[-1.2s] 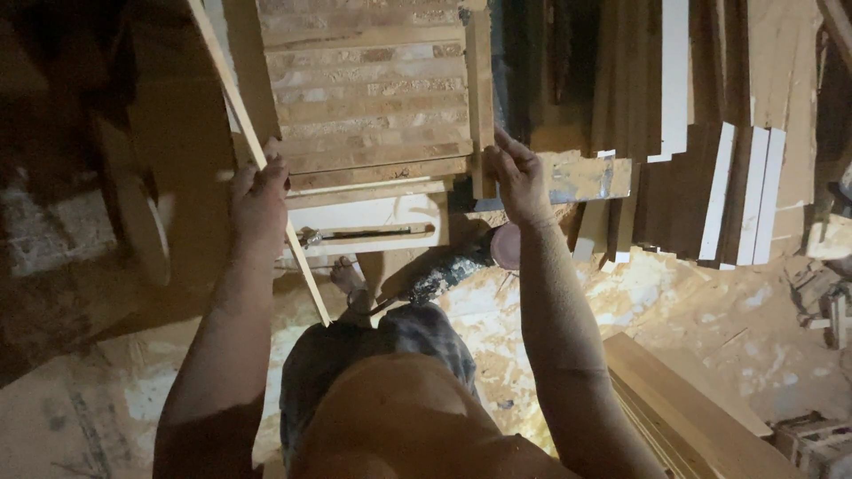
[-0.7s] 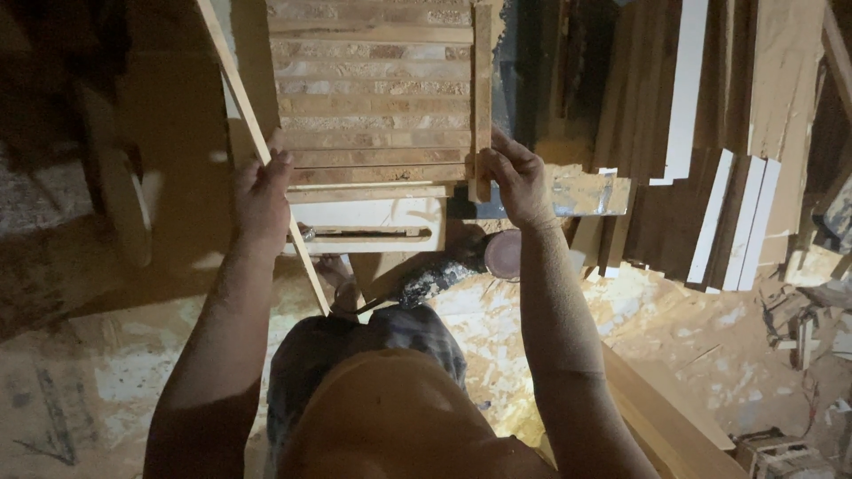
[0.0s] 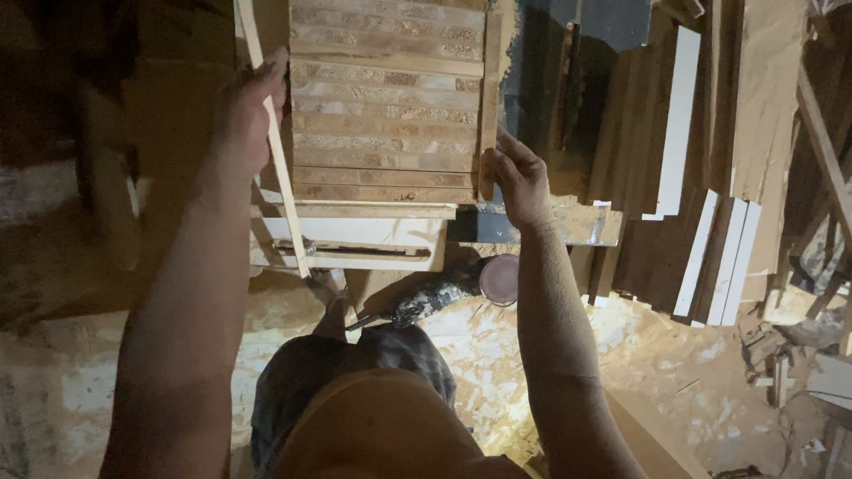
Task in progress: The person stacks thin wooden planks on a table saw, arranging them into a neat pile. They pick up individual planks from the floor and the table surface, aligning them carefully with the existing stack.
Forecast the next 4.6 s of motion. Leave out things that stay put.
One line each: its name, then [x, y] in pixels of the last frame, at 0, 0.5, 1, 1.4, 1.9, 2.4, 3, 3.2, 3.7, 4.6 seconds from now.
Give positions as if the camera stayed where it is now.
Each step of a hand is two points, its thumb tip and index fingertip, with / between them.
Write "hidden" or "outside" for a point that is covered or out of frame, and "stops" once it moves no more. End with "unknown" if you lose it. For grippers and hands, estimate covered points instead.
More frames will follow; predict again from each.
long thin wooden stick: [266, 104] [227, 91] [229, 102] [274, 65] [275, 57] [239, 79] [290, 213] [319, 190] [358, 139] [392, 141]
short white-faced wooden plank: [490, 104] [528, 81] [520, 144] [522, 150] [523, 156] stops
thin white-faced wooden plank: [386, 60] [386, 60] [386, 60] [386, 60] [395, 52] [468, 94] [636, 319] [622, 282] [683, 274] [695, 154]
left hand: [277, 66]/[276, 63] [236, 53]/[235, 46] [272, 83]/[233, 63] [328, 33]/[265, 25] [308, 31]/[294, 46] [305, 59]/[306, 63] [328, 250]/[335, 275] [356, 238]/[360, 240] [375, 238]/[367, 221] [379, 236]/[363, 205]
right hand: [492, 154]/[478, 126] [514, 150]/[517, 123] [514, 202]/[514, 171] [453, 102]/[458, 55] [476, 71]/[473, 88] [586, 158]/[624, 143] [614, 374]/[603, 366] [617, 329]/[609, 330] [637, 331]/[634, 332] [700, 249]/[693, 254]

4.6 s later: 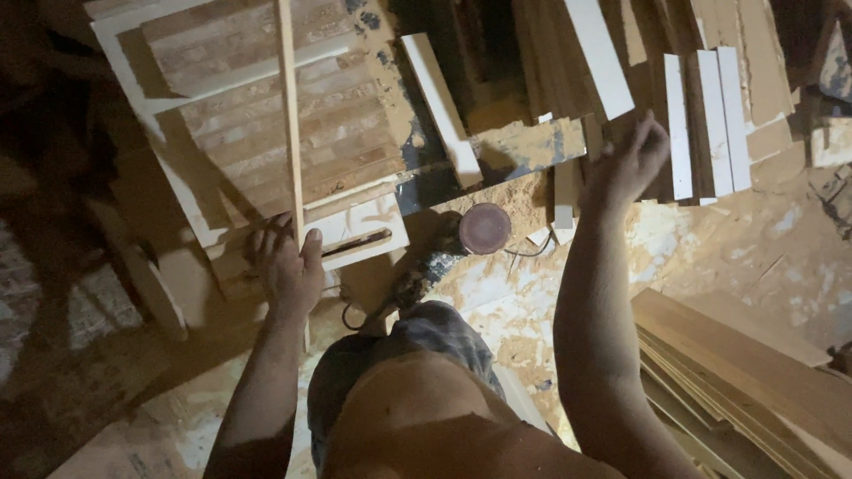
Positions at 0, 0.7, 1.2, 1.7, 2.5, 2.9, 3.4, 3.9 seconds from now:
long thin wooden stick: [293, 140] [328, 130] [324, 125] [254, 170] [271, 138] [151, 207] [232, 174] [214, 173]
short white-faced wooden plank: [441, 109] [441, 109] [441, 109] [444, 108] [415, 149] [320, 185] [319, 137] [307, 128]
stack of wooden planks on edge: [273, 117] [282, 108] [274, 91] [247, 54] stops
left hand: [318, 231]/[297, 209] [327, 225]/[309, 207] [319, 216]/[306, 196] [298, 232]/[305, 221] [295, 132]/[304, 138] [217, 202]/[221, 205] [248, 172]/[249, 177] [236, 167]/[239, 172]
right hand: [644, 118]/[643, 126] [403, 175]/[399, 150] [392, 162]/[398, 138] [437, 166]/[471, 138] [432, 190]/[447, 152] [374, 200]/[372, 153] [369, 139]/[395, 97] [367, 120]/[374, 101]

